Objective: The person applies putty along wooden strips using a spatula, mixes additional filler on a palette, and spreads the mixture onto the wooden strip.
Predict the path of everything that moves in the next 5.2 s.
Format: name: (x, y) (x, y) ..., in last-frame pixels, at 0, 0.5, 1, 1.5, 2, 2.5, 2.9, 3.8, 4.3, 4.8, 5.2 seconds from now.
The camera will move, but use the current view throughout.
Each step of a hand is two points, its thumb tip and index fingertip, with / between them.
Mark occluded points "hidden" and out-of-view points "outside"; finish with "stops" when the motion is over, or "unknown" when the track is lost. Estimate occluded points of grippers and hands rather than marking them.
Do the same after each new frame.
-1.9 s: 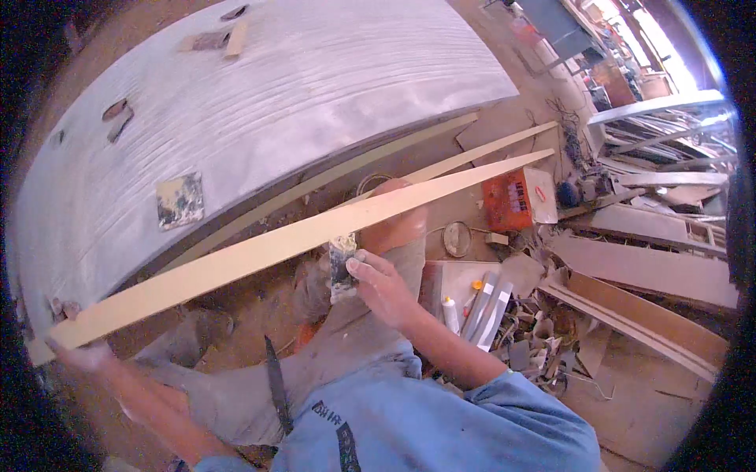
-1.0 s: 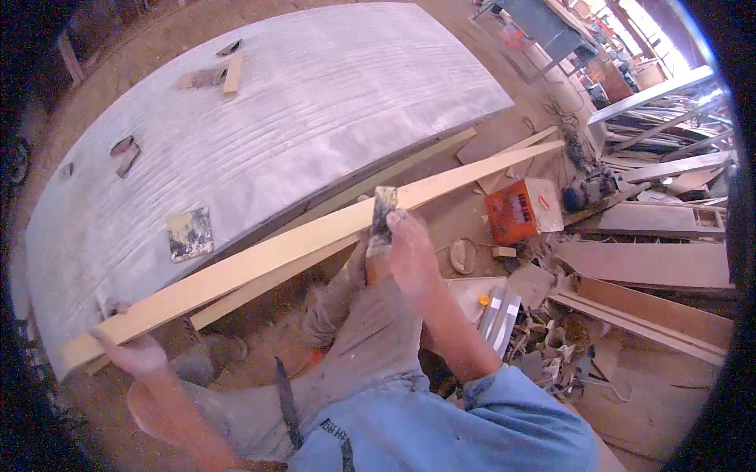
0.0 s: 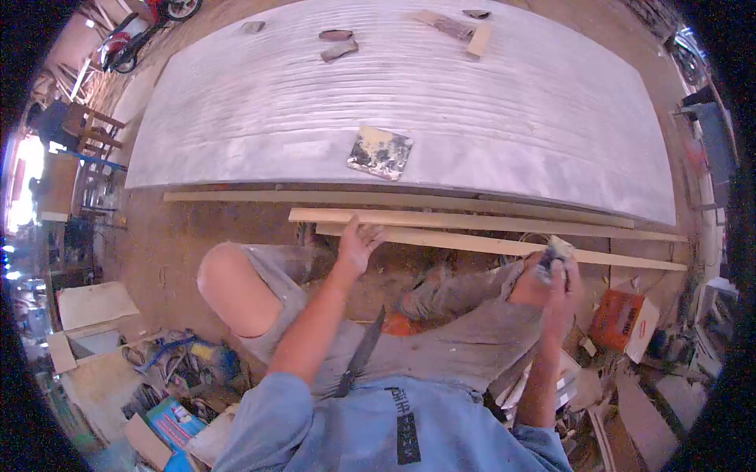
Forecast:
long pale wooden strip: (502, 223) (526, 198) stops
small putty-stained spatula: (553, 258) (564, 249) (560, 236) (530, 235) (416, 191) (404, 232) (450, 214) (406, 217) (448, 186) (418, 237) (382, 255)
square putty-stained mixing palette: (379, 152) (381, 152) (394, 158) (401, 187) (378, 203) (376, 213) (371, 211) (378, 217) (380, 198) (367, 186) (325, 181)
left hand: (354, 212)/(364, 217) (387, 163)/(363, 151) (385, 171)/(355, 143) (370, 188)/(371, 186) (347, 177)/(357, 176) (348, 189)/(357, 193) (340, 178)/(351, 181) (347, 184)/(364, 187) (352, 172)/(363, 179) (340, 155)/(349, 170) (298, 155)/(312, 143)
right hand: (558, 265)/(561, 257) (568, 257)/(568, 254) (561, 243)/(563, 237) (531, 249)/(533, 229) (414, 213)/(415, 203) (401, 235)/(400, 221) (449, 216)/(437, 194) (395, 201)/(387, 184) (451, 184)/(451, 172) (433, 221)/(431, 218) (404, 250)/(407, 241)

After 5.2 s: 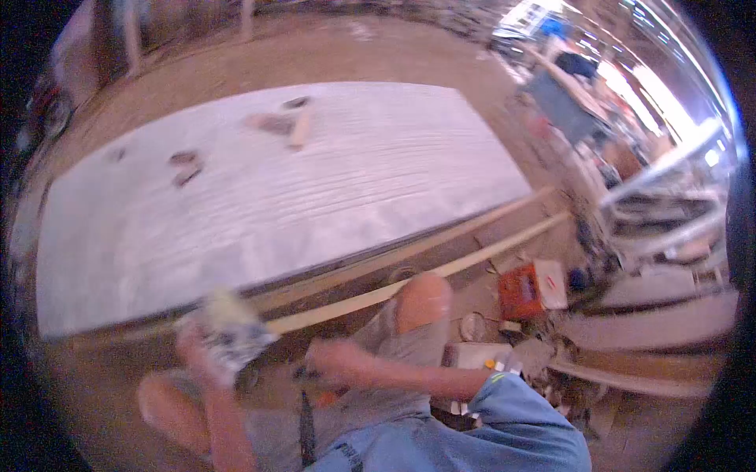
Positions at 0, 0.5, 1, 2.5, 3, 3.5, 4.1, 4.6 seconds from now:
small putty-stained spatula: (304, 372) (323, 338) (277, 341) (277, 381) (316, 436) (445, 339) (455, 337) (429, 295)
square putty-stained mixing palette: (230, 334) (252, 323) (255, 355) (273, 355) (272, 358) (298, 323) (234, 300) (213, 329)
left hand: (205, 324)/(208, 308) (226, 318)/(217, 307) (254, 315)/(277, 323) (263, 333)/(290, 325) (250, 320)/(274, 319) (276, 317)/(280, 309) (222, 311)/(223, 300) (199, 334)/(205, 324)
right hand: (318, 360)/(316, 352) (329, 346)/(322, 342) (283, 344)/(282, 340) (283, 383)/(275, 373) (329, 424)/(321, 415) (443, 339)/(440, 330) (448, 343)/(450, 331) (431, 301)/(431, 293)

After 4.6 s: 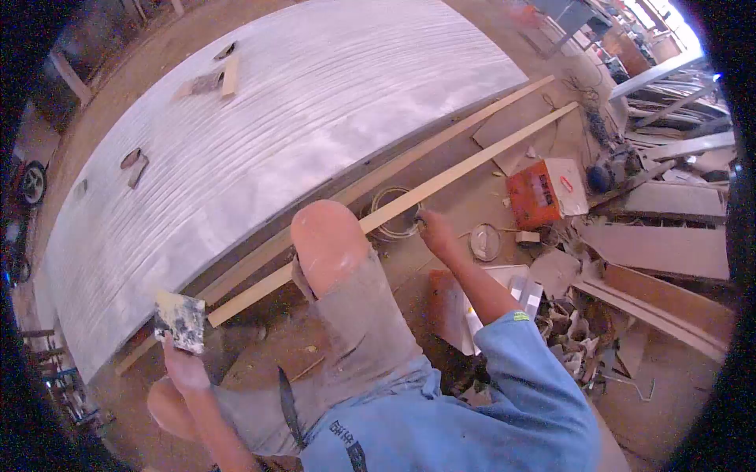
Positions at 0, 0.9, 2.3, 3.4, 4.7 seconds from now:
small putty-stained spatula: (418, 217) (380, 224) (379, 222) (383, 233) (406, 230)
square putty-stained mixing palette: (180, 321) (193, 307) (200, 306) (203, 308) (210, 303)
left hand: (167, 332)/(173, 318) (178, 316)/(183, 306) (181, 315)/(186, 307) (185, 314)/(189, 306) (194, 316)/(196, 301)
right hand: (420, 224)/(420, 215) (383, 228)/(380, 220) (392, 226)/(391, 222) (374, 221)/(369, 210) (415, 226)/(422, 219)

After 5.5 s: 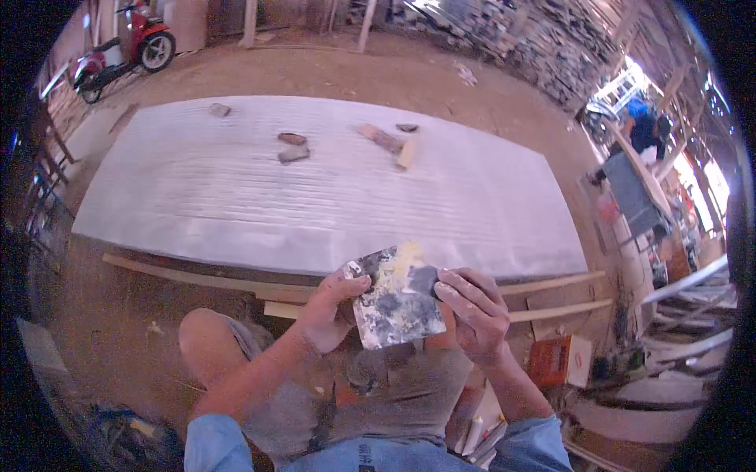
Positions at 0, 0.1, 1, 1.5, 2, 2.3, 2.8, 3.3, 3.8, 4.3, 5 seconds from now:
small putty-stained spatula: (428, 281) (432, 275) (494, 251) (498, 354) (460, 344) (469, 343) (451, 344) (478, 342) (545, 297) (396, 241) (346, 261)
square putty-stained mixing palette: (393, 295) (397, 293) (373, 288) (296, 285) (313, 288) (317, 288) (326, 287) (340, 291) (388, 287) (341, 279) (290, 285)
left hand: (369, 280)/(385, 268) (369, 281)/(383, 268) (333, 299)/(332, 279) (281, 292)/(279, 277) (303, 289)/(304, 276) (310, 289)/(307, 278) (320, 288)/(320, 275) (334, 287)/(327, 275) (357, 270)/(358, 257) (294, 258)/(330, 243) (247, 271)/(271, 254)
right hand: (448, 301)/(443, 287) (449, 293)/(444, 279) (504, 270)/(504, 256) (505, 358)/(505, 354) (464, 348)/(461, 343) (473, 346)/(470, 342) (455, 344)/(456, 340) (479, 344)/(478, 340) (566, 306)/(554, 299) (400, 280)/(387, 239) (354, 277)/(335, 240)

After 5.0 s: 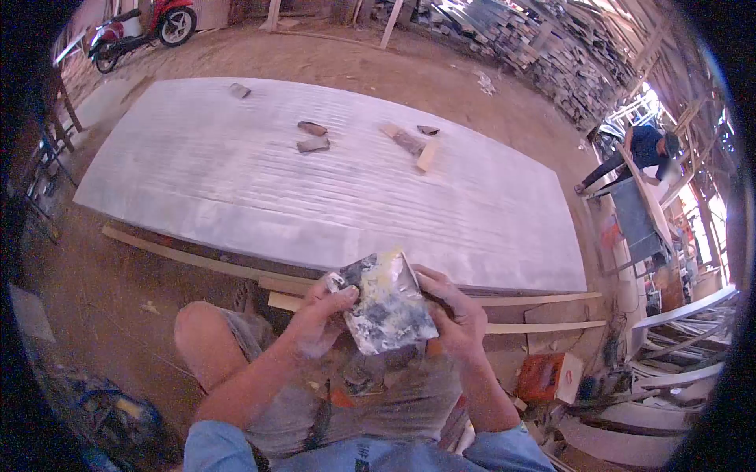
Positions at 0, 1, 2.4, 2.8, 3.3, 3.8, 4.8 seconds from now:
small putty-stained spatula: (422, 287) (415, 327) (490, 401) (486, 401) hidden hidden hidden
square putty-stained mixing palette: (383, 302) (301, 238) (326, 218) (327, 220) (349, 226) (345, 223) (342, 225)
white hardener tube with yellow nozzle: (525, 406) (525, 406) (525, 406) (472, 414) (506, 220) (398, 171) (393, 177)
left hand: (352, 291)/(364, 276) (279, 250)/(284, 235) (298, 209)/(308, 208) (302, 210)/(312, 209) (324, 211)/(331, 209) (325, 207)/(339, 214) (323, 205)/(340, 214)
right hand: (432, 301)/(423, 276) (422, 339)/(415, 333) (492, 406)/(496, 403) (447, 431)/(462, 428) (491, 279)/(493, 251) (430, 230)/(423, 202) (430, 240)/(421, 208)

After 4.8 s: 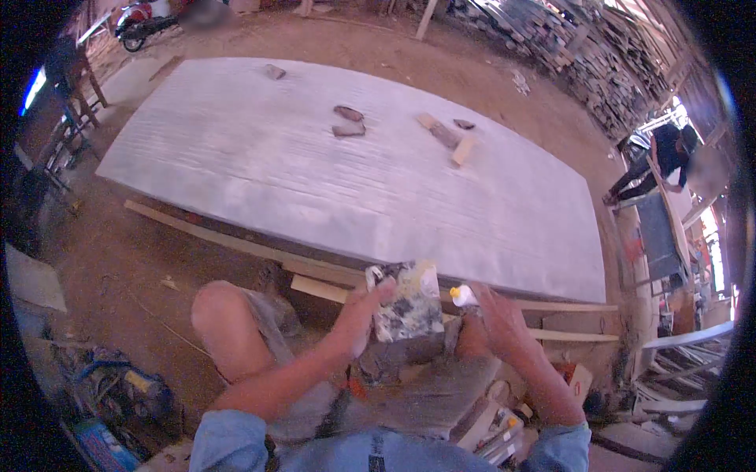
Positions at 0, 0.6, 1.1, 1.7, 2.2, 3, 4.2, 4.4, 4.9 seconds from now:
square putty-stained mixing palette: (405, 300) (401, 300) (403, 300) (404, 302) (404, 302) (404, 302) (401, 309) (397, 306) (406, 322)
white hardener tube with yellow nozzle: (465, 296) (456, 292) (456, 291) (456, 291) (456, 290) (457, 290) (494, 418) (492, 420) hidden
left hand: (391, 283)/(403, 287) (389, 274)/(401, 281) (392, 276)/(402, 283) (392, 275)/(404, 283) (391, 274)/(402, 283) (391, 275)/(401, 285) (391, 283)/(397, 283) (388, 285)/(399, 288) (396, 302)/(405, 312)
right hand: (475, 316)/(472, 287) (473, 311)/(464, 285) (474, 308)/(462, 285) (468, 305)/(463, 287) (470, 306)/(463, 286) (473, 305)/(464, 286) (487, 416)/(504, 410) (481, 423)/(498, 420) (492, 392)/(507, 390)

